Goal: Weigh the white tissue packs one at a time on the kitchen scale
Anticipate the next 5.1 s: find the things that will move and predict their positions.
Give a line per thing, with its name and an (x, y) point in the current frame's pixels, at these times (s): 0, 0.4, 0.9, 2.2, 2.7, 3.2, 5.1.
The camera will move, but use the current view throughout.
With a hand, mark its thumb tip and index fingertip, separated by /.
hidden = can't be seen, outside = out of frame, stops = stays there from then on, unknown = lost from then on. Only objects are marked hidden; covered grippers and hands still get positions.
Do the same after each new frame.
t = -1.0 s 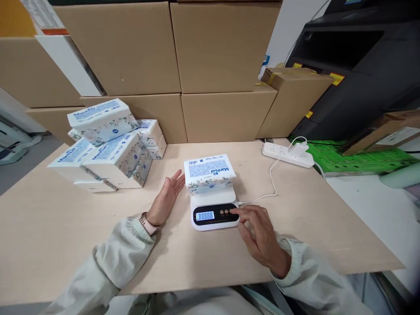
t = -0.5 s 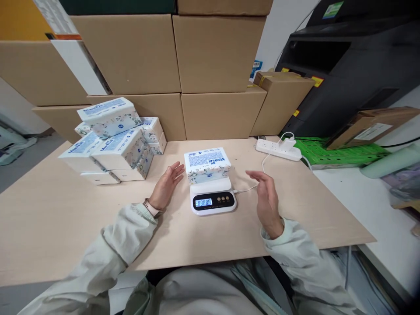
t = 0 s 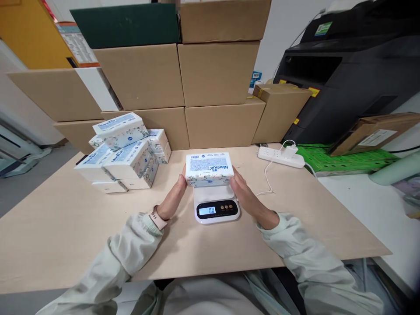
white tissue pack: (209, 169) (214, 155) (212, 161) (214, 163) (213, 163) (213, 163) (211, 171)
left hand: (182, 173)/(196, 160) (176, 175)/(191, 149) (176, 172)/(195, 157) (182, 173)/(192, 156) (181, 173)/(191, 154) (182, 173)/(193, 155) (188, 172)/(195, 162)
right hand: (232, 179)/(226, 160) (249, 184)/(241, 148) (240, 182)/(232, 155) (240, 183)/(236, 157) (238, 183)/(235, 157) (238, 183)/(233, 158) (233, 179)/(231, 164)

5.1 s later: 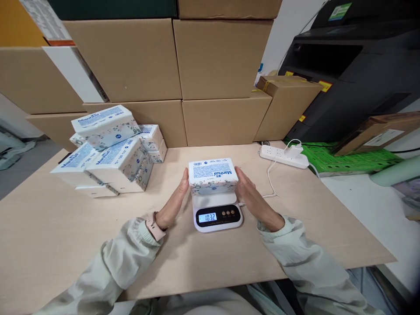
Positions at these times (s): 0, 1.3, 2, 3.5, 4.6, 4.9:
white tissue pack: (213, 176) (212, 176) (214, 161) (213, 176) stops
left hand: (186, 178)/(194, 165) (158, 165)/(164, 164) (175, 180)/(189, 155) (185, 182)/(192, 168) (151, 193)/(158, 191) (153, 192)/(159, 191)
right hand: (237, 185)/(234, 167) (283, 170)/(268, 164) (245, 194)/(240, 162) (239, 189)/(235, 170) (301, 175)/(289, 169) (303, 176)/(290, 169)

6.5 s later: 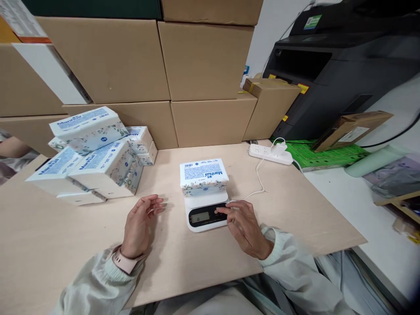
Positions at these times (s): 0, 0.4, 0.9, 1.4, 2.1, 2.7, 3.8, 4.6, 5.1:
white tissue pack: (203, 177) (203, 177) (203, 177) (197, 166) (157, 182) (157, 182) (153, 183) (185, 173) (204, 174)
left hand: (153, 197)/(156, 197) (151, 200)/(154, 198) (154, 197)/(157, 195) (180, 170)/(180, 156) (138, 187)/(141, 175) (138, 188)/(142, 176) (135, 191)/(139, 178) (171, 177)/(174, 167) (174, 176)/(184, 164)
right hand: (231, 221)/(228, 225) (250, 207)/(238, 213) (241, 210)/(231, 213) (224, 197)/(220, 167) (221, 229)/(213, 219) (226, 229)/(222, 225) (238, 215)/(229, 209) (234, 199)/(226, 182) (231, 194)/(221, 172)

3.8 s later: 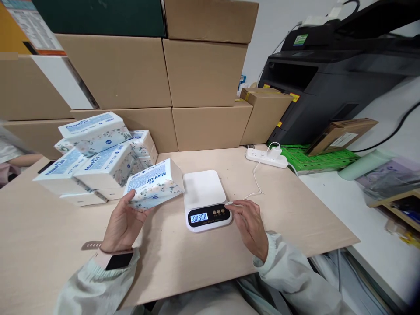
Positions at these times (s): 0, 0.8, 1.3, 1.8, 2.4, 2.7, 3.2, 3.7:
white tissue pack: (154, 184) (185, 174) (204, 175) (202, 179) stops
left hand: (138, 190)/(142, 179) (172, 176)/(175, 168) (176, 174)/(185, 165) unknown
right hand: (236, 215)/(228, 209) (231, 197)/(224, 182) (229, 193)/(219, 172) (224, 186)/(210, 175) (259, 171)/(253, 167) (263, 168)/(259, 166) stops

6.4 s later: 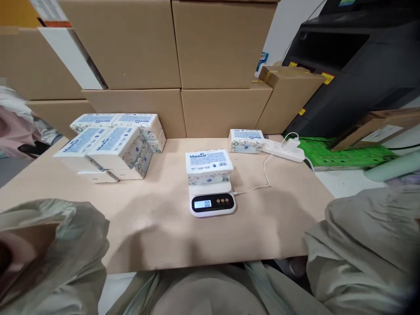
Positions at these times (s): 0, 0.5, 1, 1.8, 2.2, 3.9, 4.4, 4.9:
white tissue pack: (118, 150) (118, 150) (118, 150) (118, 150) (118, 150) (118, 150) (119, 150) (128, 150)

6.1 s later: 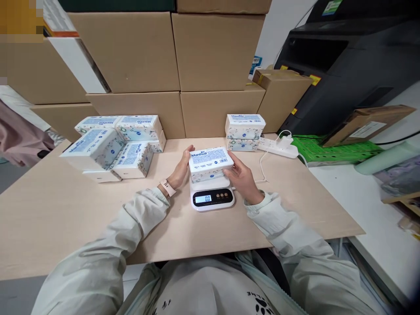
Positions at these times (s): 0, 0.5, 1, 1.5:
left hand: (188, 148)/(194, 145) (150, 165)/(160, 166) (153, 166)/(164, 167) (153, 165)/(164, 166)
right hand: (222, 169)/(226, 151) (259, 160)/(248, 161) (262, 159)/(251, 160) (263, 160)/(251, 160)

